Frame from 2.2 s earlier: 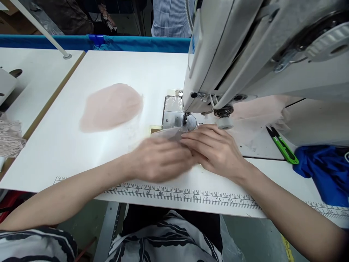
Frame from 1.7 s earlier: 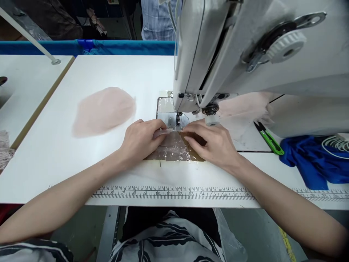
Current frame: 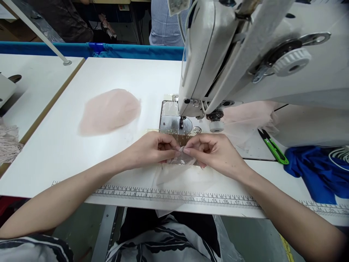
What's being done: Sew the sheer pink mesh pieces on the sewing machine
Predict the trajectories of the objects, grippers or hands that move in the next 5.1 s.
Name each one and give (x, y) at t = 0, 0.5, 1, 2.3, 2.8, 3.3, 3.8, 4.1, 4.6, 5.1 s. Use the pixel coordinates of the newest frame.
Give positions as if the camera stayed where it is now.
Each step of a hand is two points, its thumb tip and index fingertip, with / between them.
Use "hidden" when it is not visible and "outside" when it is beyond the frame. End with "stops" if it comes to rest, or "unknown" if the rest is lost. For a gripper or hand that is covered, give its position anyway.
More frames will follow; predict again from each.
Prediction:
sheer pink mesh piece: (177, 173) (179, 170) (180, 169) (192, 197) (192, 175) (187, 157) (187, 153) (187, 152) (187, 151) (184, 148)
left hand: (180, 153)/(181, 156) (180, 147)/(182, 146) (179, 146)/(180, 146) (188, 171)/(181, 173) (180, 149)/(185, 148) (183, 149)/(186, 140) (183, 148)/(185, 136) (182, 147)/(186, 135) (182, 144)/(185, 133) (182, 146)/(182, 137)
right hand: (181, 152)/(185, 151) (184, 150)/(184, 145) (186, 150)/(183, 148) (189, 163)/(192, 170) (188, 138)/(185, 140) (189, 138)/(186, 131) (190, 135)/(186, 127) (190, 135)/(186, 126) (191, 134)/(187, 124) (189, 142)/(188, 136)

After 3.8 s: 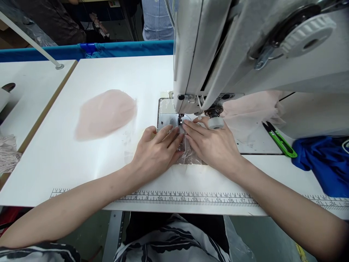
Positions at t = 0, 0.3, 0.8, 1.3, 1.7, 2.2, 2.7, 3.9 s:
sheer pink mesh piece: (187, 153) (186, 151) (187, 150) (183, 148) (186, 147) (190, 136) (190, 135) (184, 145)
left hand: (182, 147)/(184, 135) (181, 147)/(185, 134) (181, 144)/(184, 131) (181, 146)/(181, 135) (174, 144)/(180, 143) (175, 131)/(181, 130) (172, 127)/(179, 130) (177, 146)/(185, 142)
right hand: (189, 133)/(185, 125) (189, 133)/(184, 124) (190, 132)/(185, 122) (189, 141)/(187, 135) (198, 141)/(192, 145) (197, 131)/(189, 129) (189, 130)/(189, 127) (192, 144)/(188, 148)

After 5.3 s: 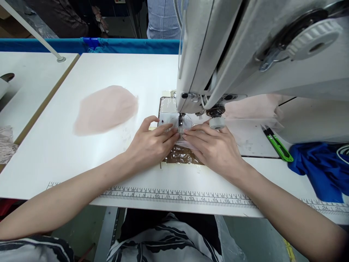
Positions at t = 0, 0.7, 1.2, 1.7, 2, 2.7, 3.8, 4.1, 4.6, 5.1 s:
sheer pink mesh piece: (181, 136) (181, 131) (181, 128) (181, 128) (181, 127) (184, 139) (179, 129) (178, 128) (176, 126) (172, 124)
left hand: (172, 139)/(182, 138) (174, 135)/(181, 131) (174, 132)/(182, 129) (173, 132)/(183, 129) (175, 134)/(174, 123) (177, 138)/(177, 128) (180, 144)/(183, 131) (181, 145)/(182, 131) (180, 145)/(182, 130) (171, 142)/(174, 145)
right hand: (190, 137)/(186, 138) (189, 135)/(185, 133) (190, 132)/(185, 129) (190, 131)/(185, 128) (179, 145)/(186, 123) (206, 138)/(186, 131) (198, 136)/(185, 130) (198, 135)/(187, 131) (196, 135)/(187, 124) (191, 138)/(182, 135)

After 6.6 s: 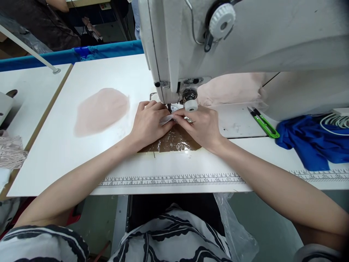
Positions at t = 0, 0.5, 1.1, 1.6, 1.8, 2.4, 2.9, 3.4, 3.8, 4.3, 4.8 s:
sheer pink mesh piece: (168, 118) (162, 118) (161, 116) (159, 113) (159, 112) (157, 112) (156, 110) (150, 104) (146, 109) (108, 167) (65, 113)
left hand: (172, 117)/(171, 117) (163, 133)/(173, 127) (162, 132)/(172, 126) (163, 129)/(171, 121) (163, 131)/(171, 125) (162, 131)/(169, 125) (165, 130)/(169, 123) (161, 122)/(166, 114) (150, 121)/(151, 127) (108, 144)/(121, 141) (77, 86)/(85, 91)
right hand: (174, 113)/(175, 115) (176, 130)/(172, 133) (176, 129)/(171, 132) (175, 125)/(172, 127) (174, 126)/(172, 126) (173, 129)/(172, 124) (173, 125)/(171, 120) (176, 125)/(173, 118) (175, 129)/(166, 119) (114, 145)/(123, 150) (83, 91)/(93, 87)

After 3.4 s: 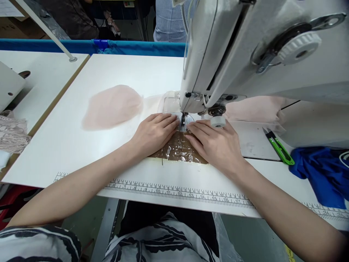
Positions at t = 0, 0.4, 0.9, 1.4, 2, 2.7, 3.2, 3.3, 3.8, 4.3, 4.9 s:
sheer pink mesh piece: (166, 109) (163, 113) (125, 167) (96, 106) (118, 107) (114, 107) stops
sheer pink mesh piece: (252, 138) (252, 138) (252, 138) (252, 138) (252, 138) (252, 138) (230, 137) (221, 139) (197, 146) (178, 178) (174, 175)
left hand: (175, 129)/(179, 122) (164, 127)/(163, 132) (122, 147)/(134, 145) (96, 79)/(103, 85) (116, 86)/(118, 84) (104, 86)/(107, 84) (133, 121)/(135, 118) (155, 142)/(160, 136) (179, 134)/(180, 137) (186, 155)/(187, 145) (181, 141)/(181, 133)
right hand: (189, 135)/(186, 127) (188, 139)/(182, 127) (129, 150)/(136, 155) (104, 86)/(113, 83) (130, 97)/(131, 93) (148, 129)/(139, 122) (240, 144)/(236, 144) (220, 153)/(219, 158) (221, 141)/(215, 162) (177, 161)/(178, 138) (177, 147)/(180, 150)

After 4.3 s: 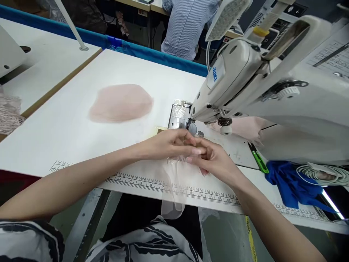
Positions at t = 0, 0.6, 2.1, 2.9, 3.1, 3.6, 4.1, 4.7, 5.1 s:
sheer pink mesh piece: (177, 178) (175, 174) (181, 167) (179, 173) (179, 172) (185, 167) (187, 158) stops
left hand: (199, 154)/(196, 147) (192, 142)/(191, 136) (189, 140)/(186, 141) (185, 151)/(185, 155) (179, 144)/(181, 139) (187, 154)/(190, 148) (187, 147)/(190, 140) (187, 145)/(192, 136) (187, 144)/(194, 135)
right hand: (188, 159)/(186, 140) (188, 147)/(188, 151) (195, 143)/(191, 141) (194, 149)/(191, 152) (191, 142)/(188, 146) (192, 138)/(188, 139) (204, 141)/(193, 133) (199, 142)/(191, 135) (199, 142)/(192, 134)

